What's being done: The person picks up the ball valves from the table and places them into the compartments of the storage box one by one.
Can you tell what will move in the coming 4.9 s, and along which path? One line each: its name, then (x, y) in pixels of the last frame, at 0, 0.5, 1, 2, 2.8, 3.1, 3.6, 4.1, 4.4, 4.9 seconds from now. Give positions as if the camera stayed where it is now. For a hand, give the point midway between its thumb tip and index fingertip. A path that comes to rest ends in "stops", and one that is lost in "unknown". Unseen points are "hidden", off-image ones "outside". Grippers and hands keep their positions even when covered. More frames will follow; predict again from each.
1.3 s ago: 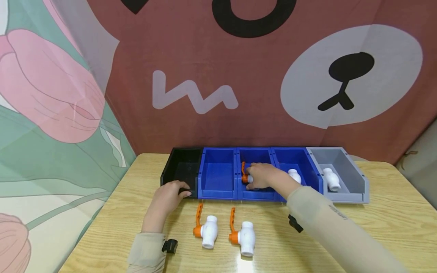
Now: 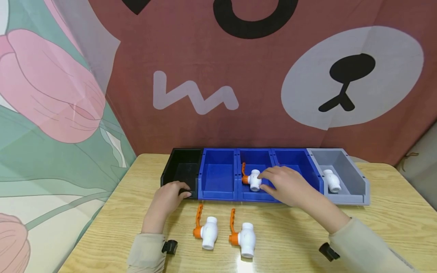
right hand: (261, 184) (276, 189) (295, 185) (330, 181) (337, 190) (337, 194) stops

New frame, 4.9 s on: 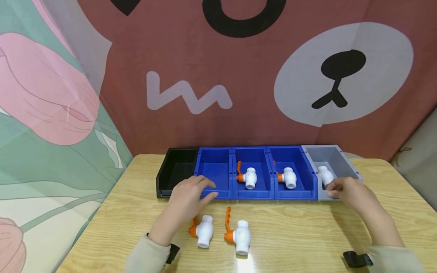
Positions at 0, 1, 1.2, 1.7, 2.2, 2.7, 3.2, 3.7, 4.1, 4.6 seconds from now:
white ball valve with orange handle: (240, 237) (240, 237) (240, 237) (240, 237) (241, 238) (241, 238) (240, 239) (237, 238) (230, 229) (221, 215)
left hand: (218, 193) (253, 223) (257, 228) (254, 242) (253, 245) (252, 246) (248, 251) (244, 249) (237, 238) (228, 221)

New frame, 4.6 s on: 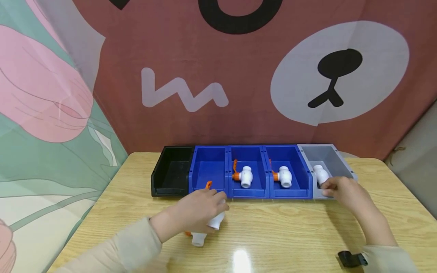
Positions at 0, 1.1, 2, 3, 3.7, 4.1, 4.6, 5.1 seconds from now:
white ball valve with orange handle: (216, 214) (215, 188) (215, 176) stops
left hand: (223, 220) (221, 195) (222, 183) (222, 176) stops

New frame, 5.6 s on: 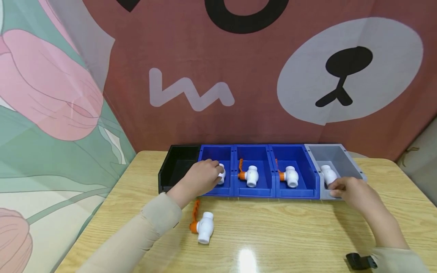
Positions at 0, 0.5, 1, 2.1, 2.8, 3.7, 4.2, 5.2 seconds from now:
white ball valve with orange handle: (203, 227) (203, 227) (203, 227) (203, 227) (205, 228) (205, 228) (203, 229) (188, 224)
left hand: (223, 178) (224, 189) (225, 202) (217, 226) (215, 228) (215, 230) (214, 232) (197, 225)

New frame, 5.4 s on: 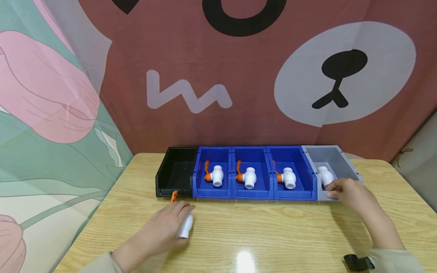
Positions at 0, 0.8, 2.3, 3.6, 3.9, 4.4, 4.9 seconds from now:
white ball valve with orange handle: (184, 223) (177, 204) (181, 172) (184, 172) stops
left hand: (193, 223) (187, 203) (188, 172) stops

